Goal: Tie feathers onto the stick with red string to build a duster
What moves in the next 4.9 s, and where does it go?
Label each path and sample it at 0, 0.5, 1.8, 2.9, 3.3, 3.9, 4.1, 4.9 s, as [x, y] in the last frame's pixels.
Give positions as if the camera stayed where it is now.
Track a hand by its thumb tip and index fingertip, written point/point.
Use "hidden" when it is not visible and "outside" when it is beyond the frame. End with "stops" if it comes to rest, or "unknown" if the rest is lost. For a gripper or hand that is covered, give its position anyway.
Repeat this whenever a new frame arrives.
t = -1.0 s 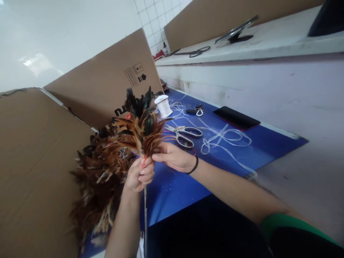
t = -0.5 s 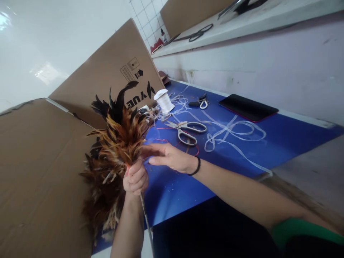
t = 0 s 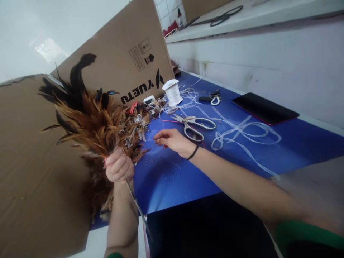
feather duster on a stick with red string: [99, 136] [72, 138] [109, 137] [133, 131] [136, 130] [141, 131] stops
small brown feather tuft: hidden hidden [127, 139] [146, 130] hidden hidden hidden hidden
left hand: [99, 162]/[114, 164] [89, 156]/[105, 160] [112, 151]/[119, 158] [138, 154]/[135, 156] [141, 148]/[139, 153] [147, 148]/[143, 151] [147, 148]/[145, 150] [148, 145]/[148, 149]
right hand: [158, 141]/[154, 139] [141, 154]/[137, 154] [133, 139]/[131, 139] [146, 137]/[140, 135] [149, 137]/[144, 134] [149, 138]/[146, 131] [149, 139]/[145, 130] [151, 139]/[148, 136]

